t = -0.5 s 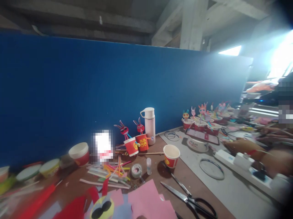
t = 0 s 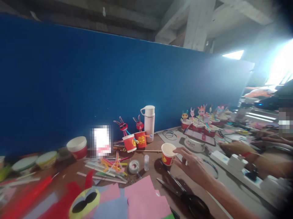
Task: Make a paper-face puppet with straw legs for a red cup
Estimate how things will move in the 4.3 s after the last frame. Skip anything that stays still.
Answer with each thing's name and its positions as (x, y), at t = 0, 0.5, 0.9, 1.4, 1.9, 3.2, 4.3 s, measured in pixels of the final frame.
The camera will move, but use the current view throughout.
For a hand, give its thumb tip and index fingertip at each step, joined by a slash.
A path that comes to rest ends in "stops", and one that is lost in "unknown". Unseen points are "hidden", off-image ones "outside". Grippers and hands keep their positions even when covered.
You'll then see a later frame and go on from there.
yellow paper-face puppet with red ears and straw legs: hidden (66, 191) outside (50, 177) (83, 178) (99, 166) (94, 196)
red paper cup: (168, 155) (150, 191) outside outside outside outside outside
right hand: (175, 158)/(172, 153) (158, 210)/(157, 213) outside (98, 192)/(97, 201) (84, 201)/(82, 201) (96, 195)/(100, 197) outside

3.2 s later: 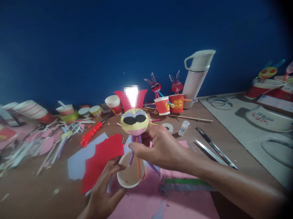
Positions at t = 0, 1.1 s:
yellow paper-face puppet with red ears and straw legs: (135, 122) (132, 146)
left hand: (121, 180)/(122, 168) (114, 181)/(120, 178)
right hand: (134, 147)/(138, 149) (126, 164)/(141, 177)

